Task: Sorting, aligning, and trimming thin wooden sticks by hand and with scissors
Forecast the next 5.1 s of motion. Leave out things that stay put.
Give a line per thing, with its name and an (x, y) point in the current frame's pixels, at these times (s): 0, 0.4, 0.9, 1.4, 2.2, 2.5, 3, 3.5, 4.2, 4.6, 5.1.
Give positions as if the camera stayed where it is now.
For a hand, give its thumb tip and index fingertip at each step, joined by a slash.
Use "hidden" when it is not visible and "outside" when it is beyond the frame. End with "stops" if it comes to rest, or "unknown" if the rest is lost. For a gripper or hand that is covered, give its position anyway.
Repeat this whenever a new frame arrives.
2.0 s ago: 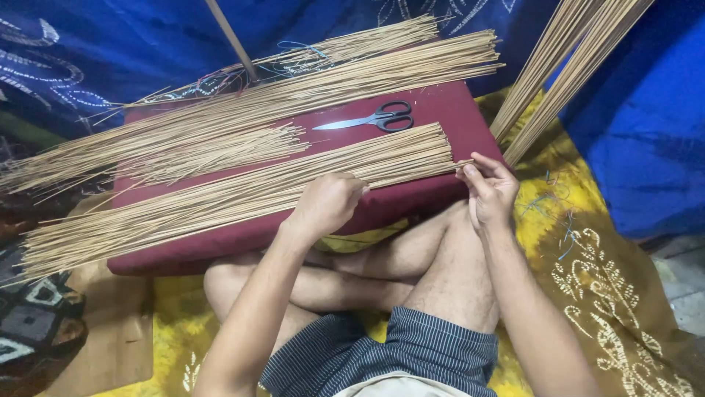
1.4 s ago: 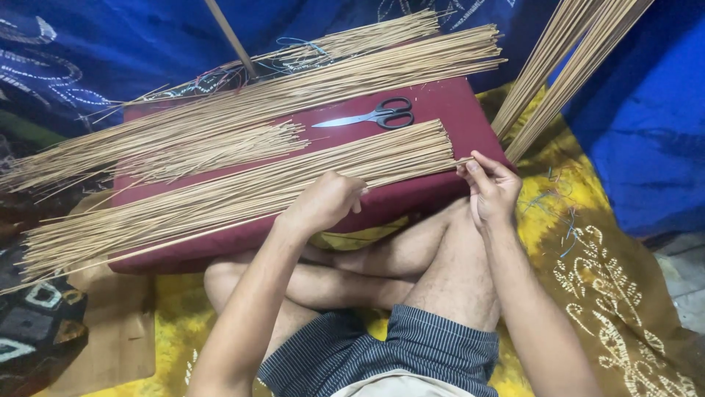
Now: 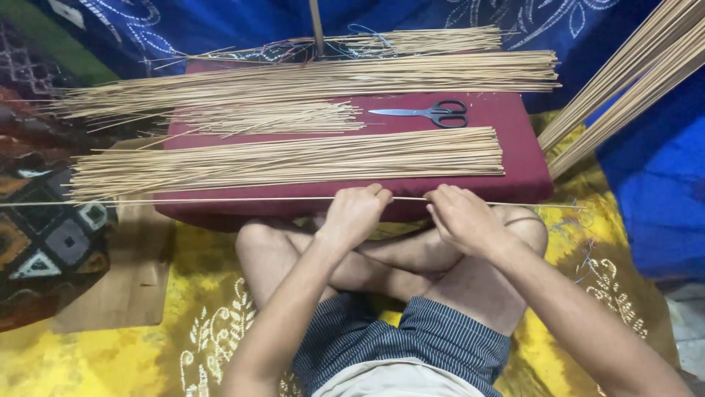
black-handled scissors: (427, 112) (427, 112) (427, 112) (427, 112) (427, 112) (427, 112) (427, 112) (432, 114) (427, 137) (411, 141) (407, 140)
pair of thin wooden sticks: (286, 198) (295, 198) (397, 207) (406, 207) (509, 243) (472, 227) (444, 216) (437, 209) (437, 212) (431, 212) (429, 211)
left hand: (381, 200)/(381, 203) (356, 198)/(352, 198) (387, 205)/(384, 210) (371, 200)/(371, 206) (363, 193)/(361, 179) (371, 178)/(381, 163) (366, 153)/(383, 146) (378, 154)/(394, 150) (383, 151)/(400, 147) stops
right hand: (432, 210)/(431, 203) (458, 206)/(454, 205) (415, 218)/(413, 217) (416, 220)/(411, 213) (432, 211)/(426, 213) (421, 202)/(414, 211) (430, 167)/(423, 166) (461, 122)/(458, 113) (432, 160)/(463, 146) (425, 159)/(446, 148) (425, 151)/(443, 140)

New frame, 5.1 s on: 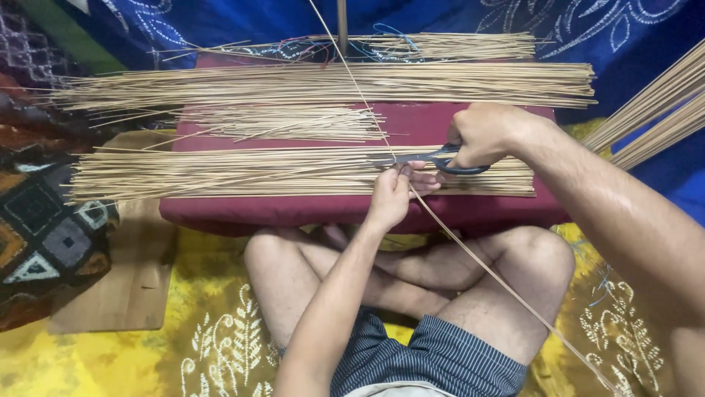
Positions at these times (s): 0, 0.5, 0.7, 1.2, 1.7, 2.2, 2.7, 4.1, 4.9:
black-handled scissors: (434, 158) (434, 158) (435, 158) (455, 114) (458, 124) stops
pair of thin wooden sticks: (447, 229) (448, 231) (446, 231) (497, 284) (500, 285) (493, 269) (525, 233) (362, 189) (312, 151)
left hand: (405, 167)/(424, 163) (405, 169)/(424, 165) (405, 169)/(423, 165) (402, 169)/(420, 165) (399, 170)/(418, 165) (345, 155)/(363, 145) (379, 197)/(380, 202) (348, 189)/(353, 185) (407, 156)/(409, 158)
right hand: (451, 170)/(470, 158) (459, 164)/(470, 153) (457, 167)/(472, 154) (472, 137)/(481, 127) (485, 135)/(488, 122) (442, 226)/(431, 237) (438, 204)/(429, 207) (483, 193)/(484, 193) (524, 161)/(522, 149)

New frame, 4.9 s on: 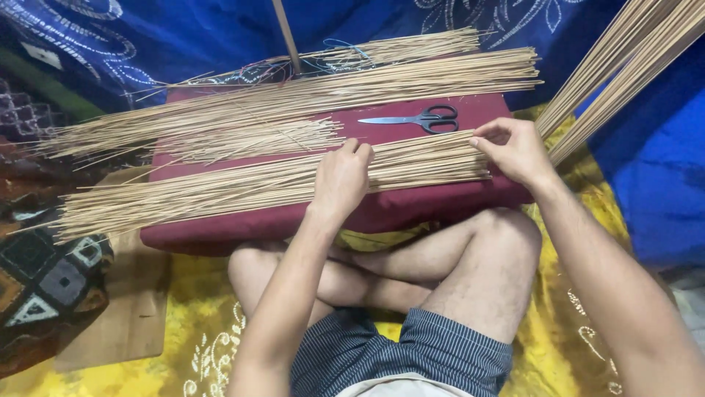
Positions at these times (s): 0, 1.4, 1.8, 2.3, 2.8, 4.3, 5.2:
pair of thin tan wooden sticks: hidden hidden hidden hidden hidden (324, 96) (339, 127)
left hand: (362, 158)/(365, 159) (310, 196)/(298, 184) (317, 186)/(300, 167) (322, 183)/(306, 161) (291, 166)/(283, 154) (290, 135)/(286, 135) (327, 152)/(324, 129)
right hand: (477, 147)/(473, 137) (397, 190)/(401, 147) (398, 193)/(402, 147) (393, 187)/(400, 142) (318, 155)/(325, 151) (356, 96)/(360, 99) (368, 131)/(369, 129)

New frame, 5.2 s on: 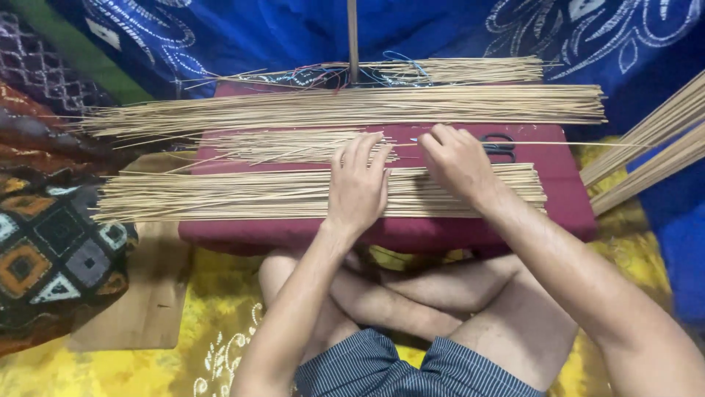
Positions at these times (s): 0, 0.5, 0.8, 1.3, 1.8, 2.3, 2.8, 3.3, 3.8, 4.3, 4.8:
pair of thin tan wooden sticks: (402, 144) (332, 201) (291, 219) (291, 206) (299, 202) (300, 203) (297, 204) (300, 203) (298, 200) (305, 192) (308, 199)
left hand: (386, 170)/(389, 146) (371, 198)/(376, 194) (409, 205)/(409, 203) (397, 193)/(397, 192) (411, 198)/(409, 195) (401, 200)/(400, 198) (400, 200)/(397, 198) (402, 202)/(401, 197) (403, 203)/(402, 198) (400, 191)/(400, 189) (420, 197)/(420, 201)
right hand: (429, 151)/(431, 149) (484, 196)/(480, 194) (460, 205)/(459, 203) (510, 201)/(505, 195) (532, 204)/(532, 199) (523, 205)/(524, 204) (517, 207)/(521, 202) (534, 197)/(539, 191) (525, 200)/(525, 194) (550, 195)/(547, 182) (560, 204)/(560, 194)

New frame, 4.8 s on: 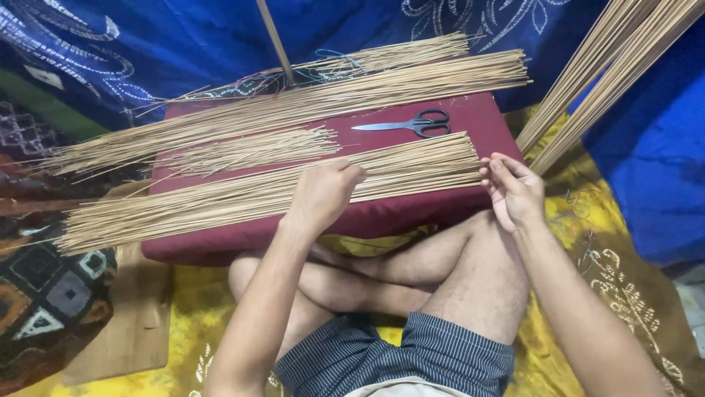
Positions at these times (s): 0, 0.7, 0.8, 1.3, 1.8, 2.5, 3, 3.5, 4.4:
pair of thin tan wooden sticks: (259, 196) (275, 240) (276, 242) (272, 240) (283, 241) (304, 211) (373, 211) (448, 212) (484, 226)
left hand: (359, 176)/(359, 180) (365, 221)/(371, 226) (364, 221)/(371, 225) (364, 223)/(369, 226) (377, 229)/(381, 229) (343, 215)/(343, 216) (352, 216)/(346, 217) (368, 216)/(366, 221) (350, 215)/(348, 220)
right hand: (496, 164)/(497, 155) (486, 186)/(497, 171) (485, 187)/(495, 171) (488, 191)/(495, 177) (401, 222)/(395, 215) (430, 211)/(431, 209) (431, 215)/(428, 215) (395, 218)/(392, 216) (418, 219)/(415, 220)

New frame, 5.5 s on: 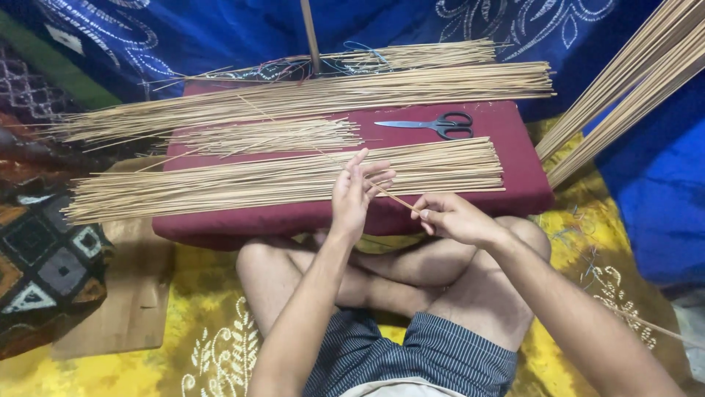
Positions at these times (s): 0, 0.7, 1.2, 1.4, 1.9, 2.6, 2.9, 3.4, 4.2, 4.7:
black-handled scissors: (433, 125) (435, 123) (430, 117) (426, 131) (407, 160) (405, 160) (407, 159) (429, 117) (427, 124) (427, 124)
pair of thin tan wooden sticks: (492, 251) (435, 219) (439, 221) (440, 222) (441, 227) (439, 226) (488, 260) (482, 254) (476, 240) (502, 223)
left hand: (354, 166)/(365, 150) (365, 168)/(379, 160) (378, 170)/(391, 161) (378, 169)/(391, 159) (380, 170)/(393, 167) (380, 171)/(393, 170) (379, 172)/(393, 165) (377, 172)/(390, 163) (350, 163)/(363, 153) (353, 188)/(354, 196)
right hand: (424, 213)/(414, 218) (457, 131)/(457, 123) (452, 137)/(452, 120) (433, 159)/(451, 143) (425, 174)/(445, 167) (425, 172)/(438, 156) (423, 174)/(436, 154) (445, 135)/(451, 125) (411, 206)/(411, 214) (415, 200)/(416, 211)

